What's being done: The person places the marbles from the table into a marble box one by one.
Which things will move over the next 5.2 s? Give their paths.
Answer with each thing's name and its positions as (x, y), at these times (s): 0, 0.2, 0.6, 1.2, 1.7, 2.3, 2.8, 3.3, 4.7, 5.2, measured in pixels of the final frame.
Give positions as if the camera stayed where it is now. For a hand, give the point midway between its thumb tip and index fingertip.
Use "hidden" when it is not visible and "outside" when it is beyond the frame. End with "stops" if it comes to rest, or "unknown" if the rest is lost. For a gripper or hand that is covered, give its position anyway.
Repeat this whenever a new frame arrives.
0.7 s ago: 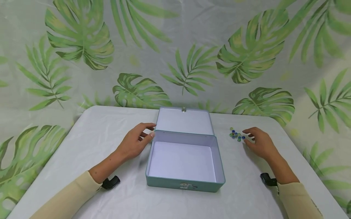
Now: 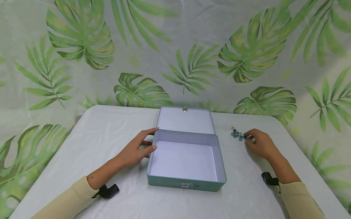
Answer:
dark blue marble: (245, 137) (245, 139) (245, 140) (238, 135) (227, 135) (215, 143) (208, 155) (208, 155) (208, 155) hidden
right hand: (246, 138) (246, 140) (248, 140) (239, 135) (228, 137) (217, 144) (216, 145) (227, 136) (241, 140) (241, 140)

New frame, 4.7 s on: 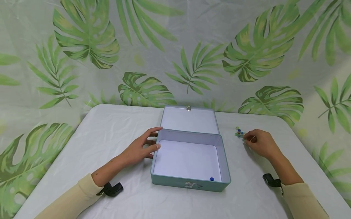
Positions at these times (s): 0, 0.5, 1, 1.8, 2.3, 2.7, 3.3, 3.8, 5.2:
green marble: (243, 139) (244, 139) (245, 138) (245, 139) (244, 140) (242, 136) (225, 137) (218, 141) (215, 146)
right hand: (246, 140) (245, 140) (246, 139) (246, 140) (246, 142) (244, 138) (227, 138) (220, 142) (247, 134)

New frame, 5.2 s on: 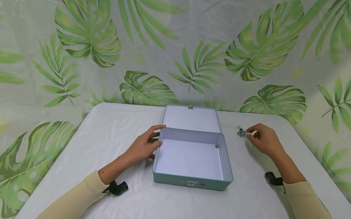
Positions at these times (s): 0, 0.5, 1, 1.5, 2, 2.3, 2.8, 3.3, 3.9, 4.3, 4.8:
light blue marble: (246, 136) (247, 136) (248, 137) (246, 140) (244, 136) (237, 131) (224, 135) (220, 136) (216, 144) (211, 152) (211, 152)
right hand: (249, 134) (249, 136) (250, 138) (247, 141) (246, 137) (239, 132) (226, 135) (225, 135) (234, 131) (241, 131) (244, 134)

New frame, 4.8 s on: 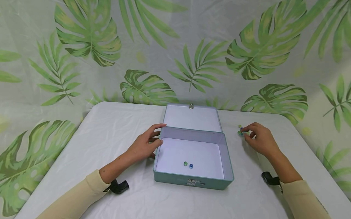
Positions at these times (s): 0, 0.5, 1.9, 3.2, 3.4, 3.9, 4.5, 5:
light blue marble: (243, 134) (243, 135) (229, 135) hidden hidden hidden (217, 146) (217, 146)
right hand: (245, 133) (245, 136) (231, 135) (237, 130) (241, 130) (247, 133) (246, 136) (245, 140)

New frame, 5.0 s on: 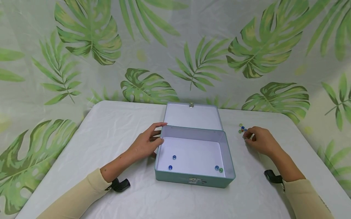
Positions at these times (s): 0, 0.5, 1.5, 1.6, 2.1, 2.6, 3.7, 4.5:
clear brownish marble: (244, 136) (243, 135) (226, 135) (225, 135) (217, 145) stops
right hand: (246, 139) (245, 136) (229, 136) (228, 137) (227, 136) (238, 131) (243, 132) (243, 133)

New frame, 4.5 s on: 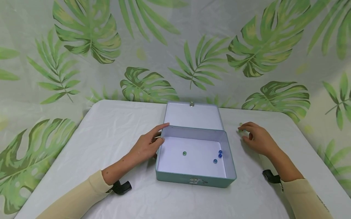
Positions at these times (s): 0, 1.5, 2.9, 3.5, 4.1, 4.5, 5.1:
light green marble: (240, 130) (238, 135) (171, 140) stops
right hand: (243, 133) (241, 136) (235, 130) (247, 129) (248, 130) (247, 132) (249, 134)

